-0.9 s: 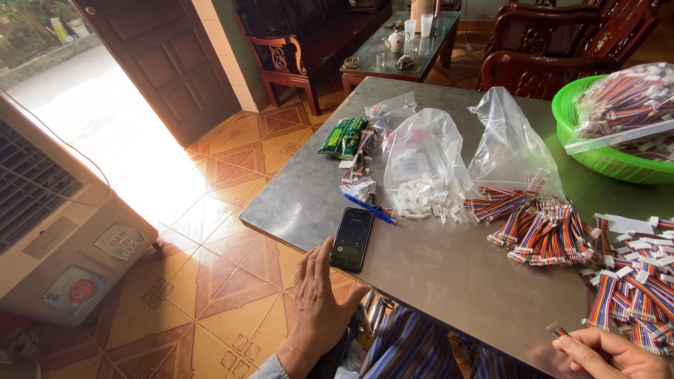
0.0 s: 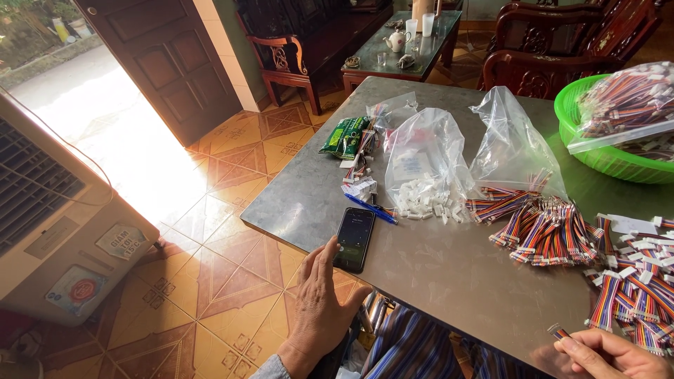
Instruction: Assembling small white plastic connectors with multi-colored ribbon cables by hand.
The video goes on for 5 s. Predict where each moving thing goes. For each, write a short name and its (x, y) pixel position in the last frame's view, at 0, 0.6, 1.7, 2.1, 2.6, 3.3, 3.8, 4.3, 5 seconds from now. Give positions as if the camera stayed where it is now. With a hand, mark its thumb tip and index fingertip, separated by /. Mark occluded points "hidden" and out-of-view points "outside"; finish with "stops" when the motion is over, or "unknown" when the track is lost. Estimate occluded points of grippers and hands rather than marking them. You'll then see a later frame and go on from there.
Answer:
multi-colored ribbon cable: (558, 332) (556, 333) (549, 332) (549, 333) (552, 333) (536, 291) (516, 296) (521, 296) (529, 295)
left hand: (369, 288)/(336, 239) (375, 290)/(345, 240) (444, 217)/(435, 221) (465, 256)/(470, 253) (455, 277)/(452, 275) (485, 283)/(487, 278) (517, 294)/(512, 299) (514, 296)/(504, 305) (488, 283)/(489, 283)
right hand: (564, 341)/(558, 349) (562, 340)/(558, 348) (558, 342)/(553, 353) (557, 344)/(551, 349) (561, 343)/(557, 352) (541, 299)/(536, 302) (522, 307)/(515, 316) (513, 310)/(512, 318) (531, 302)/(529, 316)

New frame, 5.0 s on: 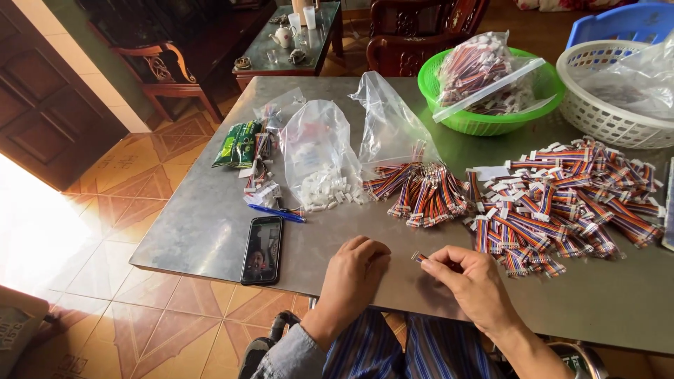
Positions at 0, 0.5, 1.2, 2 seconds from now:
left hand: (386, 257)/(387, 257) (394, 252)/(401, 248) (396, 254)/(404, 250) (398, 268)/(406, 257)
right hand: (423, 263)/(424, 276) (412, 265)/(406, 270) (411, 264)/(409, 276) (414, 270)/(414, 283)

